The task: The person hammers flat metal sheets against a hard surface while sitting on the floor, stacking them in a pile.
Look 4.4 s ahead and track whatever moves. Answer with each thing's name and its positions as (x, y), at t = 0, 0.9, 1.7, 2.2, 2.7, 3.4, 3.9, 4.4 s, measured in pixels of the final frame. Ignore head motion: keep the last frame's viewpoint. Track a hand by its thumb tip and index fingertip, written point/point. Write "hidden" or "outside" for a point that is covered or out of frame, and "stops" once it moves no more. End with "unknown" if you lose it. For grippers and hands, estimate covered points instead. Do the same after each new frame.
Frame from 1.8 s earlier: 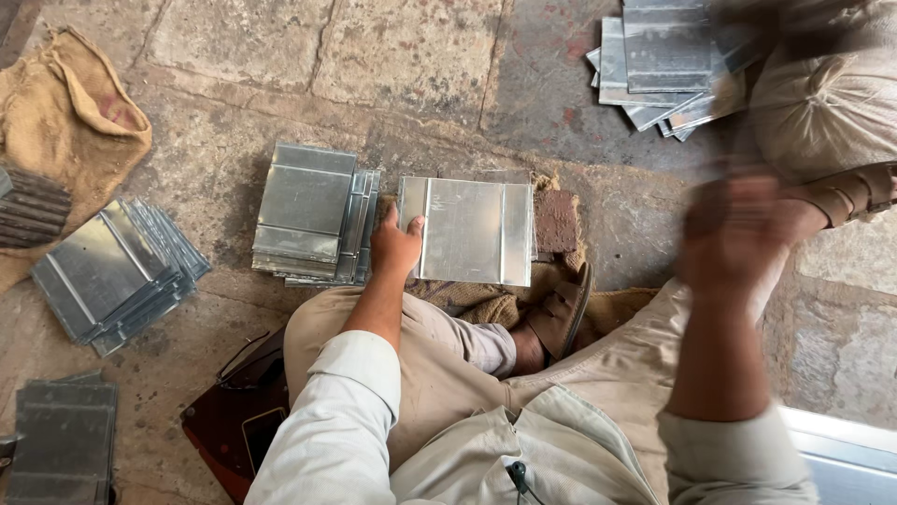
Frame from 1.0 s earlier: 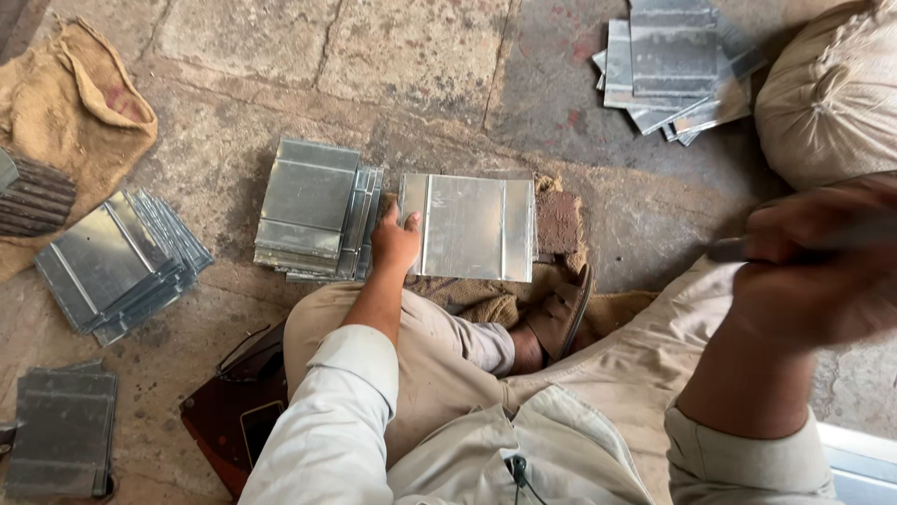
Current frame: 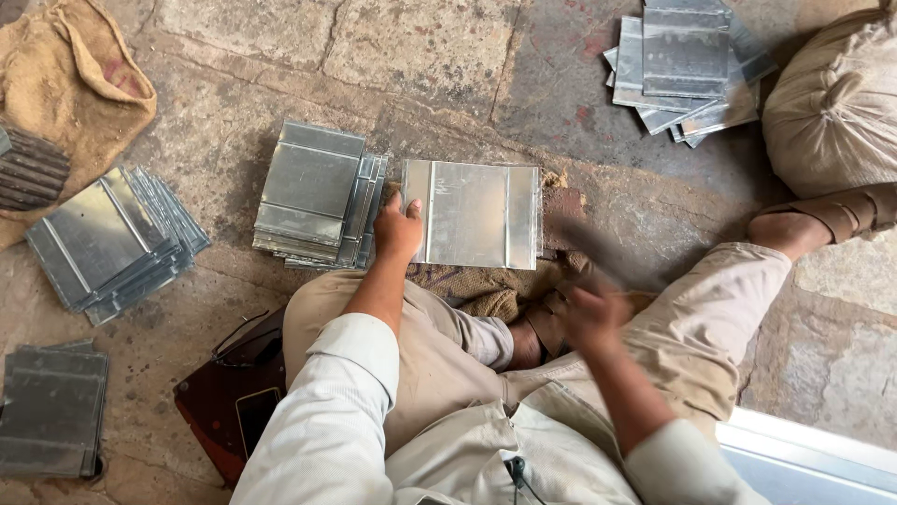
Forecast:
ridged shiny metal sheet: (471, 215) (464, 205) (463, 203) (464, 202) (461, 205) (464, 204) (461, 207) (458, 200)
ball-peen hammer with metal handle: (589, 260) (545, 235) (589, 200) (576, 258) (843, 296) (859, 330) (586, 227) (546, 274)
right hand: (581, 272)/(575, 273) (563, 266)/(562, 270) (598, 244)/(596, 253) (567, 278)/(567, 278) (813, 300)/(791, 280) (791, 306)/(785, 295) (598, 275)/(594, 273) (560, 302)/(561, 304)

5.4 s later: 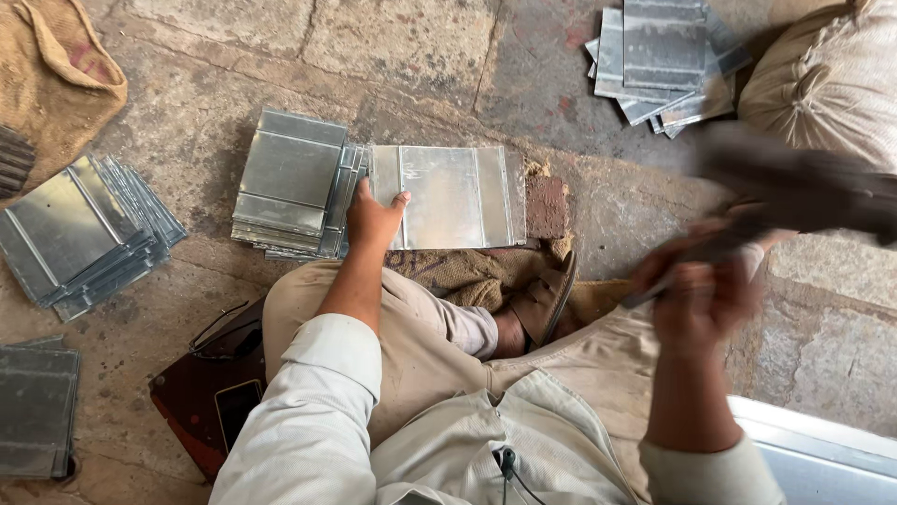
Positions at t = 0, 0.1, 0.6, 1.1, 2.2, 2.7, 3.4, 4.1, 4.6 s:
ball-peen hammer with metal handle: (743, 224) (794, 247) (561, 189) (546, 194) (547, 219) (538, 221) (537, 235) (543, 241) (573, 272)
left hand: (407, 197)/(366, 183) (409, 198)/(365, 177) (410, 197)/(372, 171) (410, 203)/(375, 178) (404, 198)/(371, 178) (397, 195)/(367, 179) (394, 190)/(374, 176) (389, 186)/(371, 176) (381, 176)/(378, 169)
right hand: (689, 273)/(696, 243) (730, 270)/(737, 235) (554, 207)/(558, 207) (543, 218)/(554, 203) (543, 234)/(550, 217) (539, 244)/(548, 222) (542, 259)/(548, 236) (543, 260)/(551, 239) (572, 258)/(561, 265)

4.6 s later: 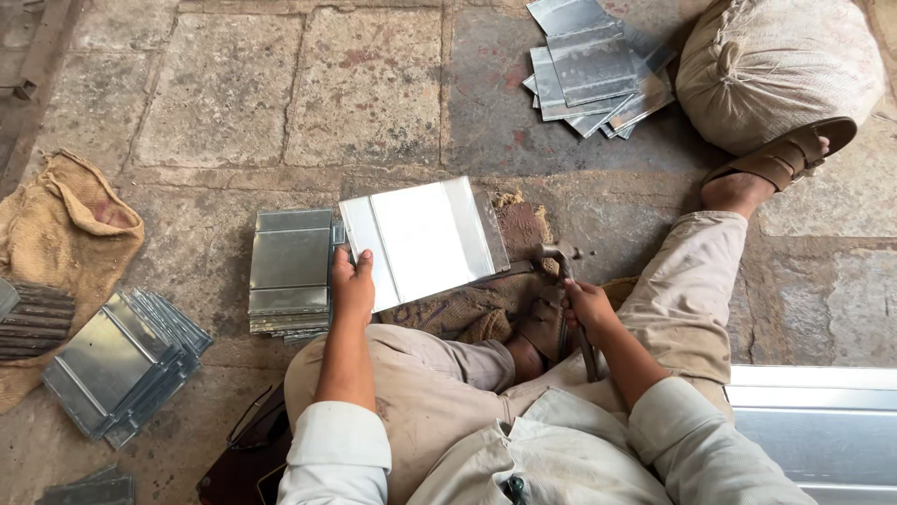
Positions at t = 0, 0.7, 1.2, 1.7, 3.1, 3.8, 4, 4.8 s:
ridged shiny metal sheet: (416, 243) (436, 257) (436, 266) (440, 274) (441, 268) (436, 261) (440, 267) (441, 268)
ball-peen hammer with metal handle: (570, 292) (592, 304) (798, 217) (501, 222) (522, 185) (518, 167) (702, 180) (725, 251)
left hand: (368, 250)/(365, 244) (400, 272)/(358, 252) (414, 280)/(362, 248) stops
right hand: (565, 279)/(558, 288) (579, 293)/(580, 294) (683, 221)/(677, 219) (512, 238)/(520, 237) (531, 223)/(537, 231) (535, 215)/(544, 227) (674, 201)/(641, 199) (642, 244)/(624, 231)

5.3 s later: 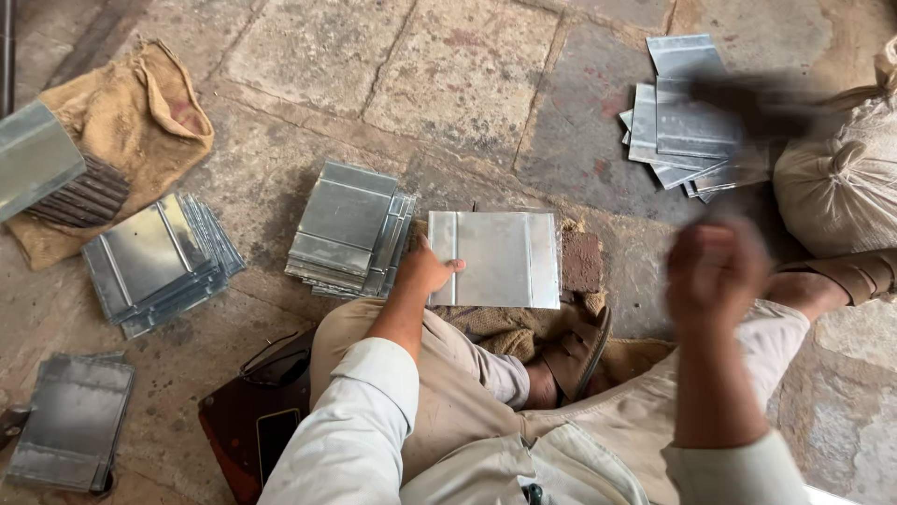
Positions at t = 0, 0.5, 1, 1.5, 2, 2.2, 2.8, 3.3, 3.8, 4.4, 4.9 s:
ball-peen hammer with metal handle: (743, 168) (566, 276) (596, 321) (598, 313) (597, 310) (599, 312) (600, 309) (602, 311) (599, 317) (591, 318) (590, 322)
left hand: (464, 265)/(414, 232) (462, 266)/(414, 232) (502, 262)/(479, 227) (515, 303)/(498, 250) (520, 303)/(504, 249) (518, 302)/(503, 249) (516, 306)/(503, 251) (474, 209)/(461, 190) (374, 199)/(373, 201) (454, 242)/(415, 212) (516, 306)/(492, 260)
right hand: (694, 237)/(683, 245) (574, 301)/(577, 320) (592, 321)/(590, 341) (574, 330)/(579, 341) (577, 329)/(582, 335) (576, 331)/(582, 336) (582, 330)/(582, 331) (586, 326)/(585, 331) (590, 326)/(584, 330) (579, 324)/(577, 325) (572, 326)/(573, 328)

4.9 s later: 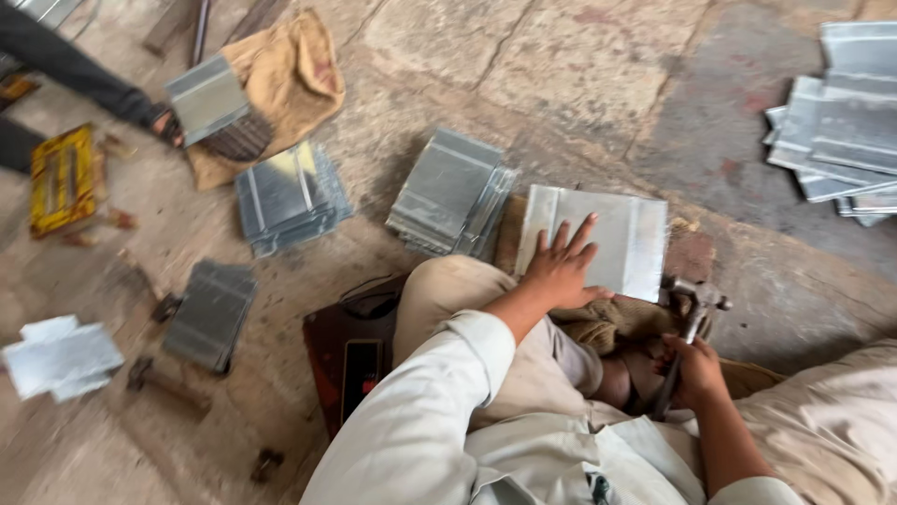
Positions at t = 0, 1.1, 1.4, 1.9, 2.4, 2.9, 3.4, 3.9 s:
left hand: (607, 296)/(589, 245) (529, 201)/(480, 167) (575, 245)/(563, 216) (539, 220)/(512, 206) (555, 242)/(514, 204) (548, 241)/(513, 201) (549, 239)/(512, 200) (564, 244)/(519, 200)

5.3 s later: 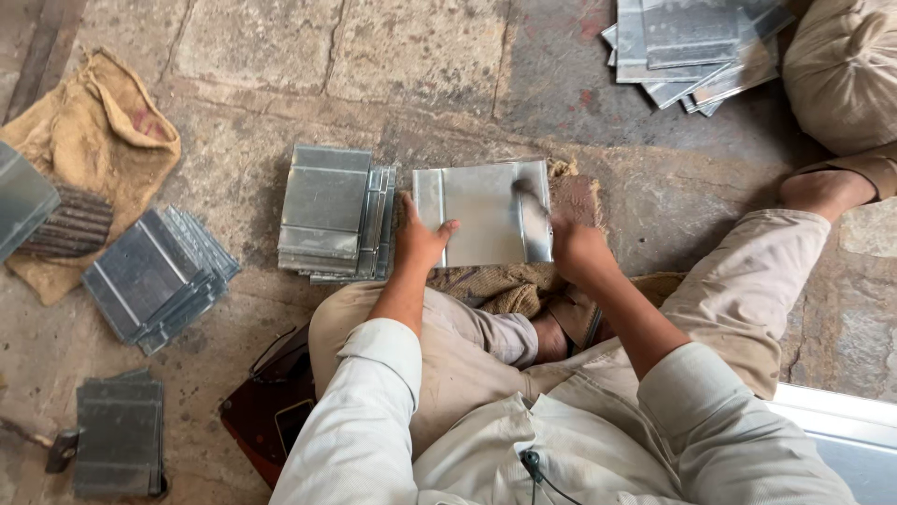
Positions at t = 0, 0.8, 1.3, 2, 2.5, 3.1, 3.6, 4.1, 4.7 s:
ball-peen hammer with metal handle: (541, 210) (581, 172) (548, 222) (548, 226) (788, 278) (832, 218) (629, 168) (542, 242) (651, 266)
left hand: (457, 225)/(400, 195) (456, 226)/(399, 193) (454, 221)/(399, 193) (452, 221)/(396, 192) (452, 221)/(399, 193) (442, 214)/(410, 208) (435, 213)/(404, 213) stops
right hand: (572, 212)/(570, 208) (593, 189)/(589, 225) (556, 227)/(562, 246) (567, 231)/(571, 254) (741, 279)/(694, 238) (815, 220)/(753, 211) (644, 199)/(627, 218) (565, 242)/(565, 259) (598, 257)/(594, 266)

